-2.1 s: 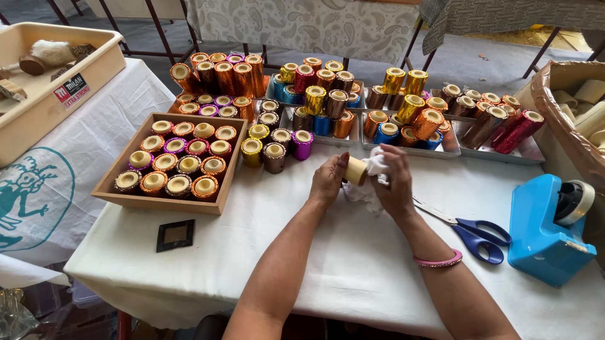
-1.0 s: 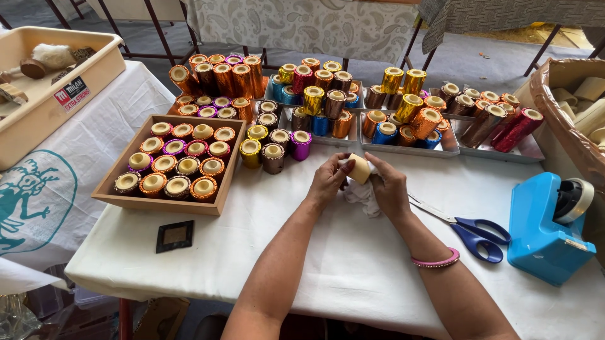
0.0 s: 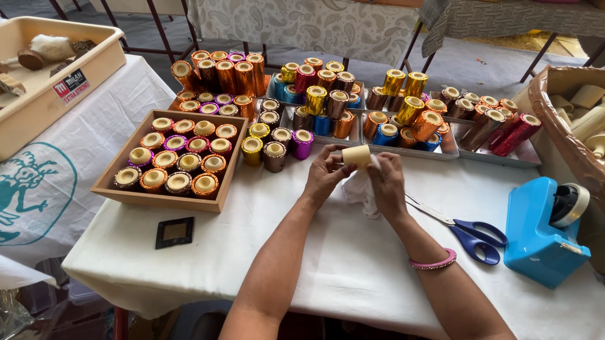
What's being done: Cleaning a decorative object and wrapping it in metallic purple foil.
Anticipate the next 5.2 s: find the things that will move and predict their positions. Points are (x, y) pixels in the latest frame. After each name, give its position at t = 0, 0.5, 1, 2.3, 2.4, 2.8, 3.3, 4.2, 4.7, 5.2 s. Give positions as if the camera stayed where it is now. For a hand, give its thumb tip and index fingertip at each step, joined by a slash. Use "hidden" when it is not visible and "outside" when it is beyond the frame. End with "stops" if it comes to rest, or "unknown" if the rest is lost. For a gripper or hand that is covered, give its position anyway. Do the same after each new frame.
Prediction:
cream wooden cylinder: (356, 157) (352, 177) (375, 172) (381, 173) (372, 171) (360, 174) (361, 168) (353, 172) (357, 170) (360, 169)
white cleaning cloth: (361, 188) (362, 173) (375, 193) (378, 197) (376, 199) (369, 192) (369, 174) (361, 183) (354, 174) (365, 191)
left hand: (354, 165)/(348, 149) (352, 163)/(357, 167) (376, 180)/(370, 162) (371, 189)/(377, 177) (373, 183)/(364, 159) (371, 188)/(365, 161) (368, 174)/(367, 160) (368, 183)/(354, 160) (362, 178)/(355, 162) (370, 180)/(362, 158)
right hand: (368, 166)/(368, 161) (354, 181)/(357, 163) (391, 162)/(387, 162) (396, 155)/(378, 167) (395, 156)/(376, 166) (363, 176)/(369, 176) (367, 178)/(372, 157) (361, 172)/(361, 156) (355, 179)/(352, 169) (377, 165)/(369, 152)

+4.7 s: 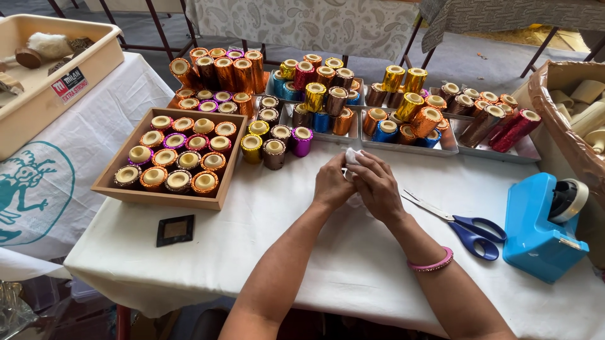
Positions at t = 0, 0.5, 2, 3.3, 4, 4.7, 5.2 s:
cream wooden cylinder: (356, 167) (360, 165) hidden (364, 174) (347, 171) (353, 161) (344, 153)
white cleaning cloth: (354, 170) (364, 188) (363, 180) (373, 176) (360, 180) (400, 161) (362, 169)
left hand: (361, 175)/(354, 158) (370, 177)/(362, 154) (345, 182)/(357, 162) (362, 163)/(355, 157) (339, 149)/(340, 163) (365, 173)/(344, 147) (348, 155)/(336, 141)
right hand: (354, 176)/(351, 166) (376, 162)/(369, 148) (362, 175)/(366, 161) (365, 170)/(372, 157) (366, 185)/(355, 173) (400, 155)/(416, 151) (364, 176)/(367, 160)

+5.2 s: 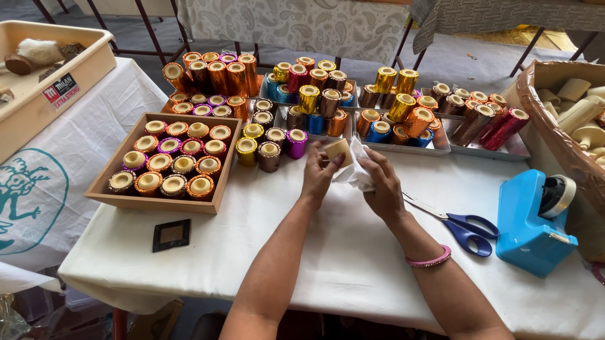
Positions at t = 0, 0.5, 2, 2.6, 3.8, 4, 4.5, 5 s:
cream wooden cylinder: (338, 153) (354, 161) hidden (343, 158) (343, 163) (343, 167) (336, 163) (351, 161)
white cleaning cloth: (356, 168) (369, 172) (351, 169) (363, 160) (352, 183) (361, 166) (349, 170) (364, 182)
left hand: (342, 155)/(330, 142) (358, 172)/(349, 163) (353, 176)/(344, 162) (337, 148)/(334, 149) (334, 146)/(339, 155) (335, 145)/(340, 165) (327, 144)/(338, 161) (351, 154)/(338, 145)
right hand: (358, 176)/(361, 159) (378, 158)/(367, 158) (351, 181)/(350, 163) (360, 168)/(367, 152) (348, 179)/(347, 164) (360, 171)/(361, 155) (352, 175)/(346, 155) (371, 162)/(369, 164)

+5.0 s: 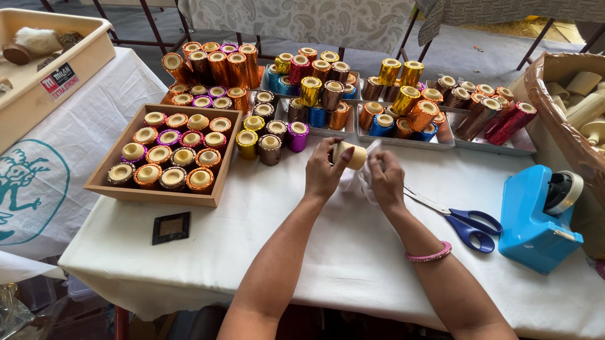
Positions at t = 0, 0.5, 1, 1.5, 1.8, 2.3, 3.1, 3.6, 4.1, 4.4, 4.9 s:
cream wooden cylinder: (352, 156) (337, 171) (344, 171) (354, 166) (350, 176) (353, 167) (350, 168) (351, 165) (348, 166) (352, 163) (348, 153)
white cleaning cloth: (365, 178) (348, 170) (354, 169) (358, 186) (359, 172) (358, 193) (357, 166) (362, 181) (359, 180) (360, 188) (361, 174)
left hand: (352, 149)/(339, 139) (336, 147)/(348, 150) (339, 148)/(341, 164) (348, 153)/(342, 153) (346, 152)/(346, 159) (345, 152)/(343, 149) (344, 146)/(347, 152) (339, 149)/(349, 151) (342, 146)/(351, 154) (343, 149)/(345, 143) (349, 148)/(342, 139)
right hand: (372, 157)/(371, 159) (351, 172)/(345, 154) (354, 172)/(351, 161) (359, 167)/(352, 158) (362, 167)/(353, 157) (357, 165)/(348, 162) (361, 166)/(358, 154) (360, 165)/(357, 157) (356, 170)/(359, 157) (361, 163)/(349, 168) (357, 163)/(357, 152)

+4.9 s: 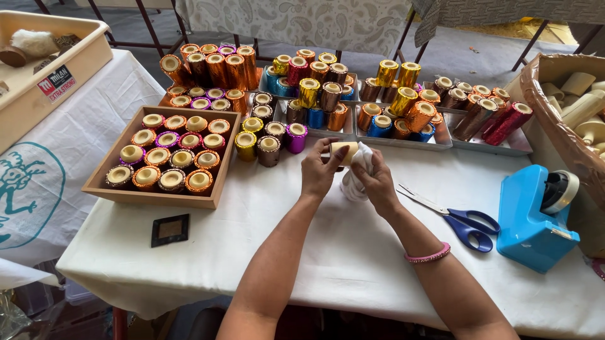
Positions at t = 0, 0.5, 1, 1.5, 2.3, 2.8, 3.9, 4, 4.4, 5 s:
cream wooden cylinder: (345, 153) (343, 161) (361, 161) (357, 163) (349, 156) hidden (351, 156) (346, 164) (338, 149) (351, 156)
white cleaning cloth: (358, 174) (367, 157) (390, 156) (372, 163) (360, 167) (348, 164) (369, 160) (360, 163) (364, 161) (369, 167)
left hand: (346, 148)/(339, 139) (331, 140)/(337, 161) (367, 171)/(362, 148) (367, 173)/(361, 150) (352, 157)/(347, 144) (337, 145)/(336, 152) (358, 168)/(349, 148) (357, 179)/(349, 153) (350, 148)/(341, 145) (364, 170)/(351, 137)
right hand: (354, 163)/(354, 152) (357, 167)/(363, 151) (392, 147)/(399, 145) (380, 150)/(374, 146) (349, 171)/(355, 148) (344, 180)/(341, 159) (364, 156)/(363, 146) (351, 171)/(353, 160) (365, 156)/(369, 145) (373, 153)/(361, 152)

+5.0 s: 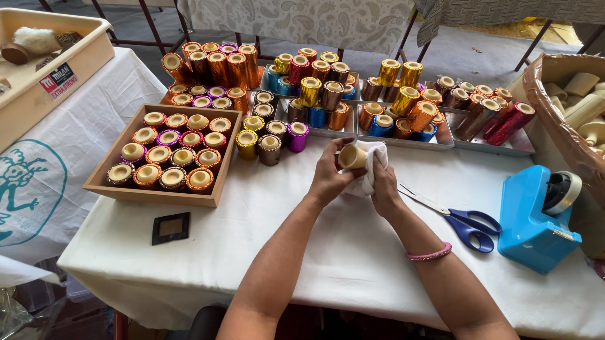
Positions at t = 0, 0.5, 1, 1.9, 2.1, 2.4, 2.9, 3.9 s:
cream wooden cylinder: (353, 158) hidden hidden (356, 160) (360, 163) (351, 155) (342, 162) (371, 175)
white cleaning cloth: (371, 168) (349, 167) (354, 166) (370, 164) (371, 172) (365, 172) (359, 168) (385, 161)
left hand: (366, 171)/(353, 139) (353, 171)/(338, 152) (357, 173)/(344, 151) (355, 162)/(351, 144) (367, 176)/(355, 149) (350, 154)/(343, 148) (333, 142)/(341, 161) (372, 181)/(367, 158)
right hand: (375, 155)/(363, 153) (344, 176)/(347, 157) (348, 172)/(352, 154) (364, 165)/(364, 153) (371, 167)/(367, 156) (357, 172)/(360, 151) (346, 183)/(358, 148) (376, 160)/(379, 153)

